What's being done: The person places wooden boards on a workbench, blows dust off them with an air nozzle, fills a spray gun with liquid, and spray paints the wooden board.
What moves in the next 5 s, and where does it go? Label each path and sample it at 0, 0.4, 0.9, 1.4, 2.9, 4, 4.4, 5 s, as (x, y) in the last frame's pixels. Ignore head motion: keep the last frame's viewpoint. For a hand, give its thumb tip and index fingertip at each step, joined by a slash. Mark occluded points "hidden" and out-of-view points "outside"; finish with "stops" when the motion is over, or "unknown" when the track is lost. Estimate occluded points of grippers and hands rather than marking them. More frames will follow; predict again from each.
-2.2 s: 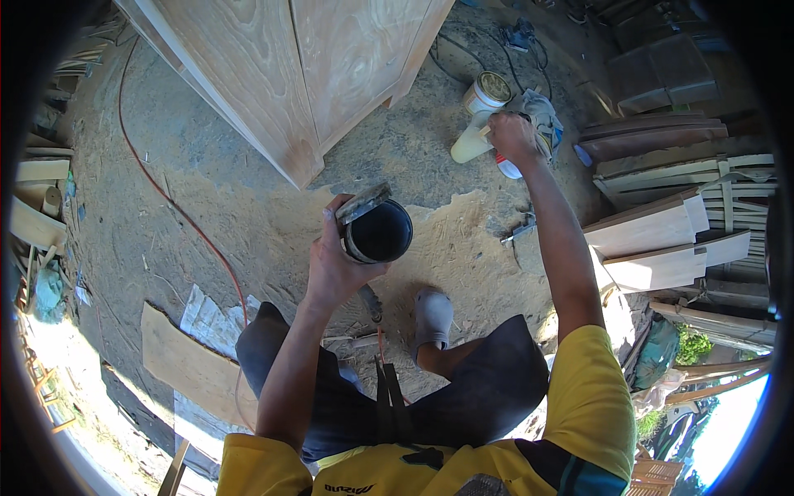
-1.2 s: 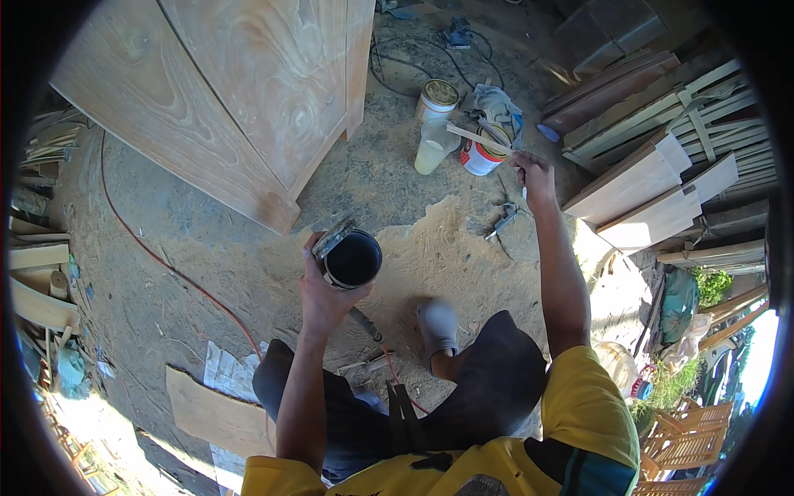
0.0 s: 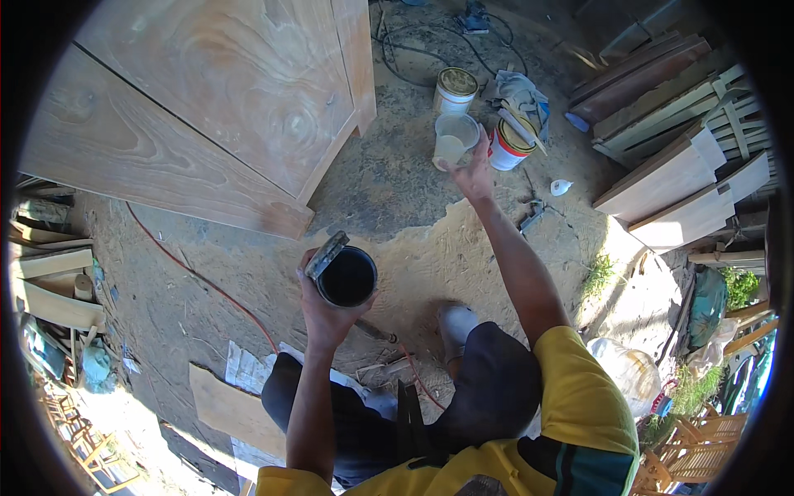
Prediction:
spray gun with lidded paint cup: (345, 278) (341, 270) (365, 263) (364, 270) (330, 286) (275, 412) hidden hidden
clear plastic cup: (454, 139) (452, 146) (429, 232) (418, 243) (472, 120) (442, 138) (442, 138) hidden
left hand: (373, 291)/(318, 249) (368, 283)/(310, 244) (384, 281)/(327, 239) (383, 294)/(327, 245) (357, 298)/(290, 257) (363, 396)/(250, 333) unknown
right hand: (440, 156)/(476, 130) (428, 163)/(453, 129) (421, 259)/(405, 200) (415, 277)/(384, 229) (447, 134)/(472, 111) (267, 473)/(190, 417) unknown

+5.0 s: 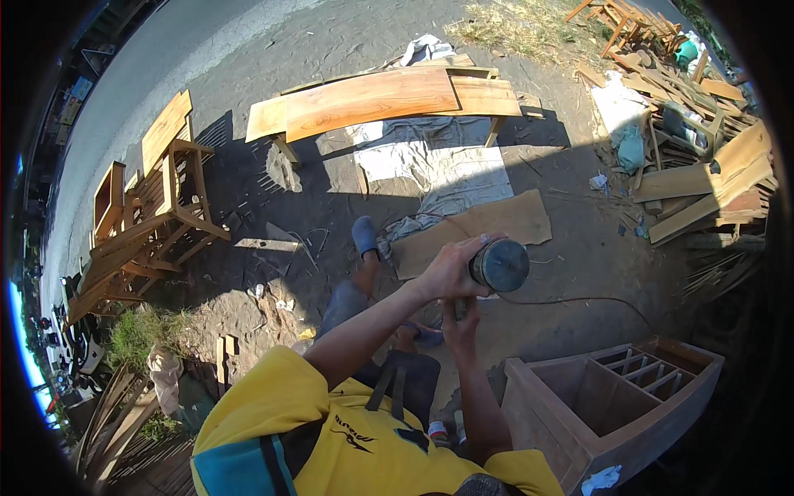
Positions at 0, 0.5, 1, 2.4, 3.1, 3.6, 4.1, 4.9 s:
spray gun with lidded paint cup: (494, 270) (406, 181) (427, 154) (426, 114) (477, 103) (412, 106) (339, 116) (305, 116)
left hand: (484, 294)/(502, 238) (397, 193)/(406, 143) (314, 235)/(305, 208) (312, 307)/(296, 284) (309, 299)/(294, 280) (308, 298)/(294, 284) (307, 300)/(292, 288) (304, 300)/(290, 289)
right hand: (436, 301)/(453, 282) (367, 215)/(380, 208) (398, 178)/(403, 182) (408, 135)/(411, 139) (453, 117)/(458, 123) (390, 129)/(396, 136) (325, 145)/(333, 149) (293, 143)/(300, 148)

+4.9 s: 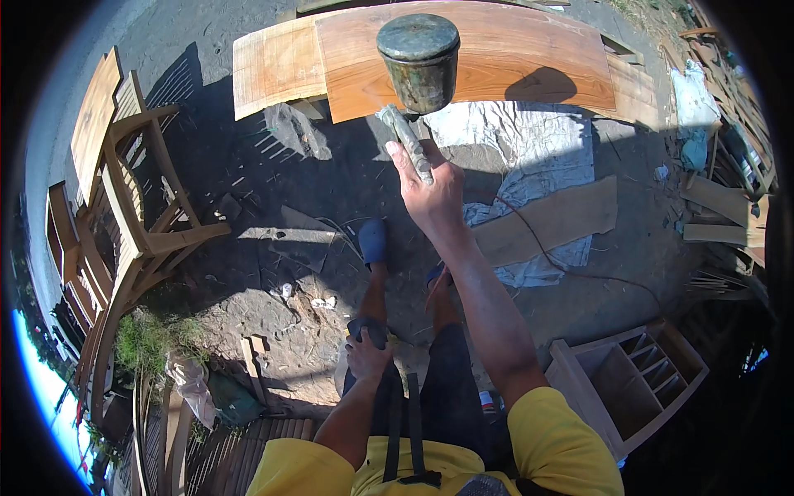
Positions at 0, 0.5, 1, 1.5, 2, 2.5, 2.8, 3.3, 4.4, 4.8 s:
spray gun with lidded paint cup: (417, 82) (584, 89) (648, 108) (667, 133) (653, 159) (605, 144) (523, 123) (375, 121) (594, 72) (648, 93)
left hand: (388, 346)/(362, 327) (389, 341)/(364, 322) (389, 340)/(365, 321) (388, 340)/(364, 320) (389, 341)/(363, 321) (389, 343)/(364, 324) (388, 347)/(362, 330) (386, 347)/(361, 331) (386, 328)/(361, 311) (394, 329)/(366, 311)
right hand: (393, 150)/(406, 158) (546, 130)/(547, 128) (617, 123)/(610, 135) (635, 141)/(627, 151) (618, 168)/(608, 172) (569, 177)/(561, 178) (487, 179)/(490, 185) (364, 191)/(375, 186) (558, 103)/(558, 104) (619, 106)/(612, 116)

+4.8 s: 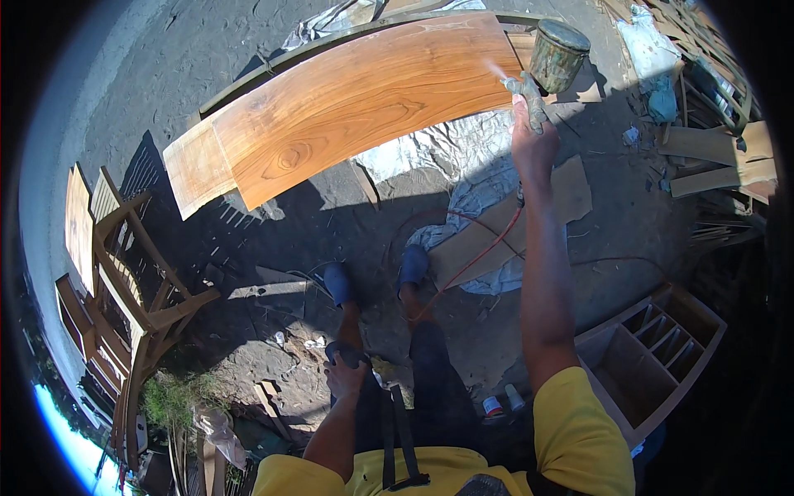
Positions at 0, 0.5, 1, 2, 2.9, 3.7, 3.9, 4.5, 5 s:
spray gun with lidded paint cup: (552, 68) (569, 70) (439, 81) (233, 172) (514, 70) (516, 56) (450, 63) (291, 107) (228, 140)
left hand: (362, 364)/(335, 352) (370, 377)/(331, 356) (363, 366)/(331, 351) (353, 363)/(328, 350) (352, 361)/(326, 347) stops
right hand: (516, 99)/(518, 110) (530, 100)/(529, 108) (411, 146)/(414, 141) (241, 234)/(258, 233) (472, 108)/(476, 119) (477, 95)/(479, 110) (425, 121)/(427, 117) (280, 177)/(294, 179) (230, 200)/(250, 200)

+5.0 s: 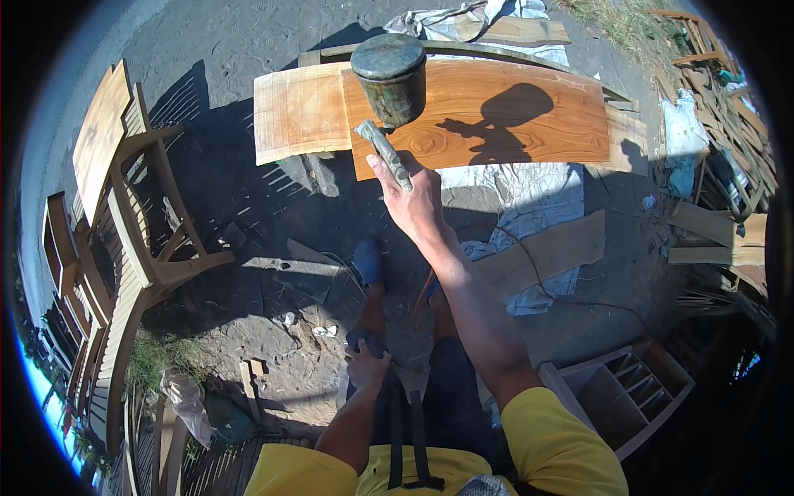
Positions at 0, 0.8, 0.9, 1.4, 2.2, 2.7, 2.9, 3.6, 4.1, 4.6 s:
spray gun with lidded paint cup: (391, 97) (593, 105) (605, 108) (644, 126) (602, 105) (516, 77) (472, 72) (421, 57) (548, 63) (619, 89)
right hand: (372, 160)/(387, 169) (561, 131)/(556, 136) (574, 131)/(569, 139) (617, 135)/(610, 147) (576, 130)/(569, 141) (489, 123)/(491, 135) (449, 124)/(455, 137) (397, 111)/(410, 131) (516, 94)/(514, 114) (591, 100)/(586, 119)

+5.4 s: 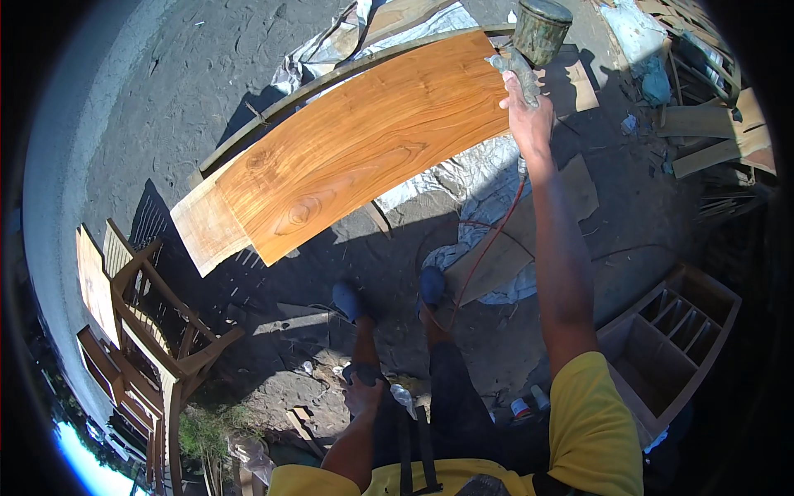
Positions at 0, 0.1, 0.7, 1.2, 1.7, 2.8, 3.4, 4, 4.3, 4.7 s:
spray gun with lidded paint cup: (535, 43) (544, 46) (351, 95) (227, 192) (365, 169) (283, 251) (392, 211) (553, 143) (601, 131) (582, 165)
right hand: (505, 72)/(504, 87) (508, 79)/(511, 99) (344, 163)/(364, 170) (242, 252)/(268, 251) (346, 237)/(356, 231) (295, 310)/(307, 307) (373, 277)/(380, 270) (512, 183)/(516, 184) (561, 160)/(561, 161) (553, 206)/(548, 203)

